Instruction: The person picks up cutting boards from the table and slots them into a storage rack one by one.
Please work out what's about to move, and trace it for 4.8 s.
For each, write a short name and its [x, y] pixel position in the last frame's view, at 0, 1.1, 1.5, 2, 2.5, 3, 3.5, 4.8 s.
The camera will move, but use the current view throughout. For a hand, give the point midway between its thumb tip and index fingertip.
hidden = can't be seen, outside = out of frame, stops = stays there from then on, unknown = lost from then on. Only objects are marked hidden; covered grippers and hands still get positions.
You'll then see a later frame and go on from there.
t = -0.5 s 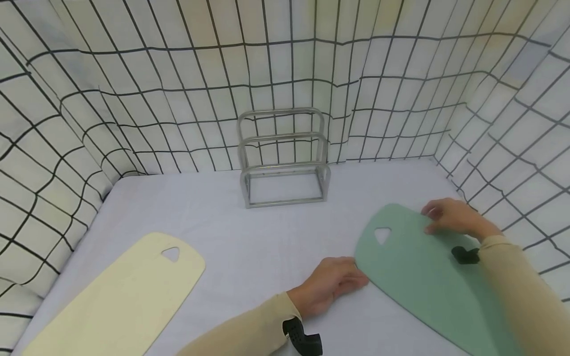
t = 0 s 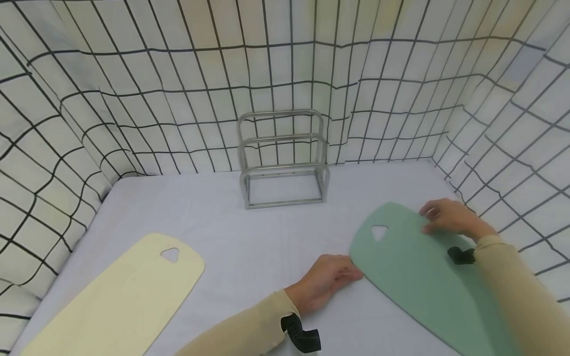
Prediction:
green cutting board: [433, 281] [420, 278] [420, 278] [420, 278] [419, 277] [412, 274] [404, 270] [392, 263]
left hand: [348, 269] [332, 254] [333, 253] [335, 256] [335, 251] [332, 246] [327, 237] [318, 230]
right hand: [409, 222] [411, 225] [411, 225] [411, 226] [411, 224] [408, 222] [405, 218] [398, 213]

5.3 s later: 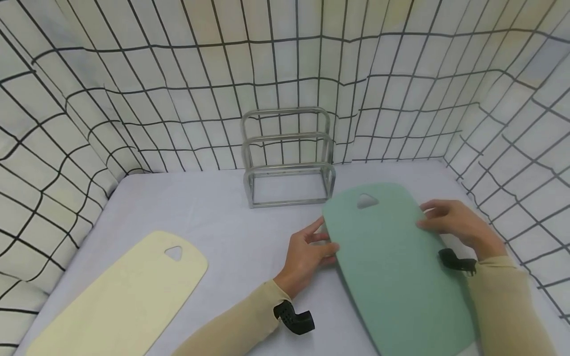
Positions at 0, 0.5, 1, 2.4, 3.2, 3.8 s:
green cutting board: [396, 266] [396, 266] [393, 265] [389, 259] [383, 256] [369, 255]
left hand: [321, 231] [322, 232] [322, 237] [316, 227] [309, 223] [298, 224]
right hand: [406, 215] [405, 216] [403, 214] [403, 210] [398, 209] [388, 208]

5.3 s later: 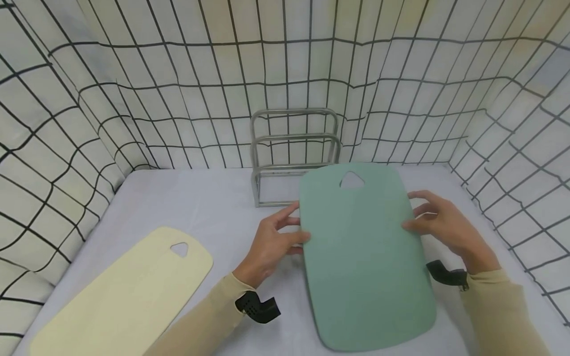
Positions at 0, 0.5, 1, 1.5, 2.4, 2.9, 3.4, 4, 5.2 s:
green cutting board: [363, 252] [360, 248] [354, 244] [346, 237] [327, 222] [321, 215] [313, 210] [306, 204] [289, 195]
left hand: [294, 218] [290, 214] [285, 210] [276, 203] [256, 192] [250, 187] [241, 185] [233, 181] [213, 175]
right hand: [392, 209] [390, 205] [388, 204] [383, 198] [370, 186] [367, 180] [362, 177] [356, 173] [339, 166]

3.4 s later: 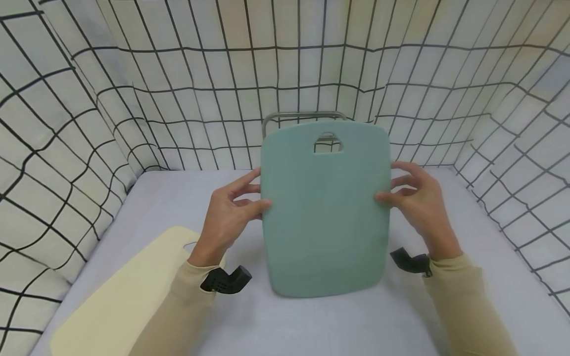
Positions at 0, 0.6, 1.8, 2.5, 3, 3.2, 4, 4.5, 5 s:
green cutting board: [326, 210] [319, 204] [303, 195] [292, 190] [285, 188] [283, 187] [270, 184] [260, 182] [249, 179]
left hand: [256, 185] [249, 182] [230, 175] [218, 172] [209, 170] [207, 169] [192, 166] [180, 165] [168, 163]
right hand: [372, 178] [367, 174] [351, 167] [342, 164] [335, 165] [333, 165] [322, 162] [313, 161] [303, 158]

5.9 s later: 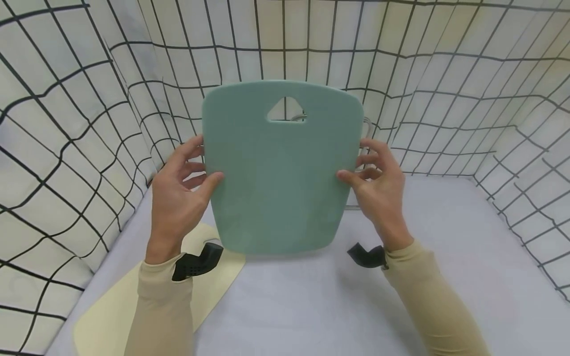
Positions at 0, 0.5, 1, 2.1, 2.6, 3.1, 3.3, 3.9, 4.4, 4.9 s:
green cutting board: [281, 171] [275, 166] [261, 164] [244, 164] [234, 161] [227, 161] [227, 159] [221, 156] [218, 146] [213, 145]
left hand: [205, 155] [197, 154] [184, 154] [171, 149] [159, 145] [155, 144] [155, 141] [152, 138] [145, 126] [145, 126]
right hand: [337, 158] [333, 156] [320, 157] [305, 154] [294, 155] [288, 156] [286, 156] [282, 154] [280, 146] [277, 142]

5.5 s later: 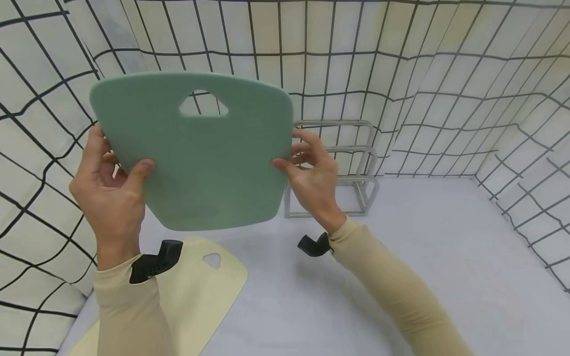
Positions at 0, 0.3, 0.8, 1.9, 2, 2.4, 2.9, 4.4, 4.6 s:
green cutting board: [201, 154] [197, 152] [198, 150] [204, 140] [205, 139] [207, 135] [209, 130] [214, 118] [216, 117]
left hand: [129, 142] [125, 140] [123, 142] [126, 128] [126, 127] [129, 122] [134, 115] [140, 102] [144, 101]
right hand: [271, 148] [268, 145] [268, 142] [267, 129] [267, 128] [269, 124] [270, 119] [273, 109] [275, 108]

